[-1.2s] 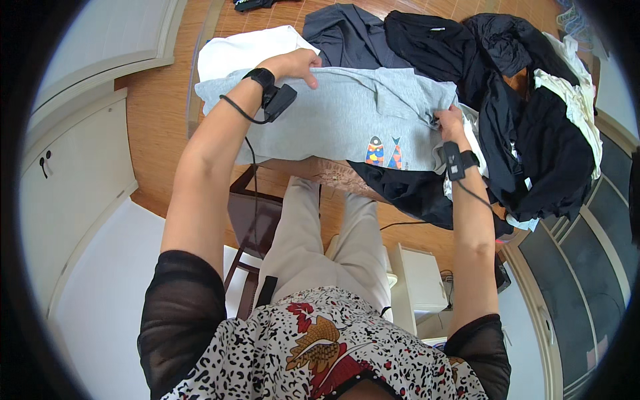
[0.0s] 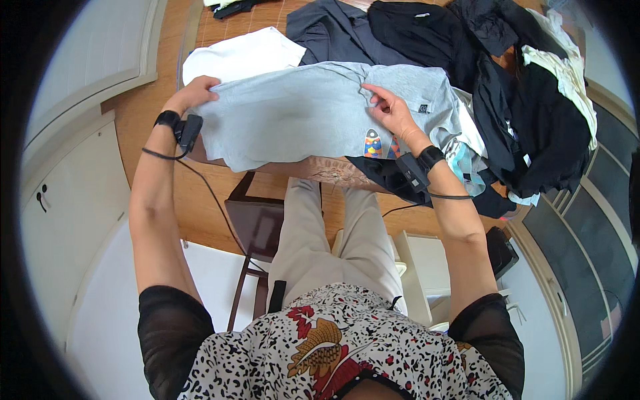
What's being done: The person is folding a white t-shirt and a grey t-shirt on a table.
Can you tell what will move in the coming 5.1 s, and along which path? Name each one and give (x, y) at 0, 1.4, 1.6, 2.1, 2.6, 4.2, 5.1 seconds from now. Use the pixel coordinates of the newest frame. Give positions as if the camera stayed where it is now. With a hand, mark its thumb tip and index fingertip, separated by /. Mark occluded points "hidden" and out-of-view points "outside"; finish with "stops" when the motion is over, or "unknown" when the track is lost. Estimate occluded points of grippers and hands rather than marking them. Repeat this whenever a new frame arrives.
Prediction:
grey t-shirt with fish print: (325, 112) (323, 109) (323, 109) (248, 112) (249, 112) (251, 111) (257, 110)
left hand: (216, 95)/(218, 87) (265, 112)/(256, 87) (273, 110)/(262, 77) (262, 106)/(272, 81) (212, 131)/(213, 110) (209, 95)/(204, 87) (202, 115)/(196, 109)
right hand: (373, 111)/(366, 87) (435, 115)/(436, 116) (437, 120)/(436, 116) (299, 140)/(296, 115) (231, 165)/(227, 145) (319, 81)/(309, 63) (325, 144)/(327, 137)

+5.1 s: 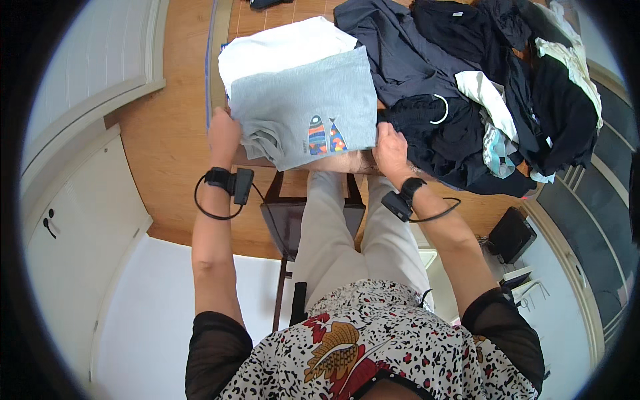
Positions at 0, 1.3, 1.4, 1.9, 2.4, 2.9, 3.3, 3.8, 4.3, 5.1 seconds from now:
grey t-shirt with fish print: (305, 105) (311, 102) (312, 106) (296, 115) (281, 125) (274, 128) (297, 154) (291, 119) (278, 65) (285, 62)
left hand: (241, 113)/(231, 107) (333, 113)/(322, 85) (333, 113)/(322, 84) (253, 107)/(290, 92) (261, 118)/(269, 112) (230, 122)/(202, 107) (262, 135)/(271, 118) (238, 112)/(241, 84) (248, 65)/(243, 37) (263, 86)/(259, 58)
right hand: (376, 137)/(380, 129) (368, 108)/(382, 90) (366, 107)/(381, 93) (317, 142)/(315, 109) (304, 118)/(313, 96) (284, 120)/(285, 105) (291, 139)/(281, 120) (344, 96)/(333, 82) (304, 56)/(297, 31) (351, 51)/(361, 28)

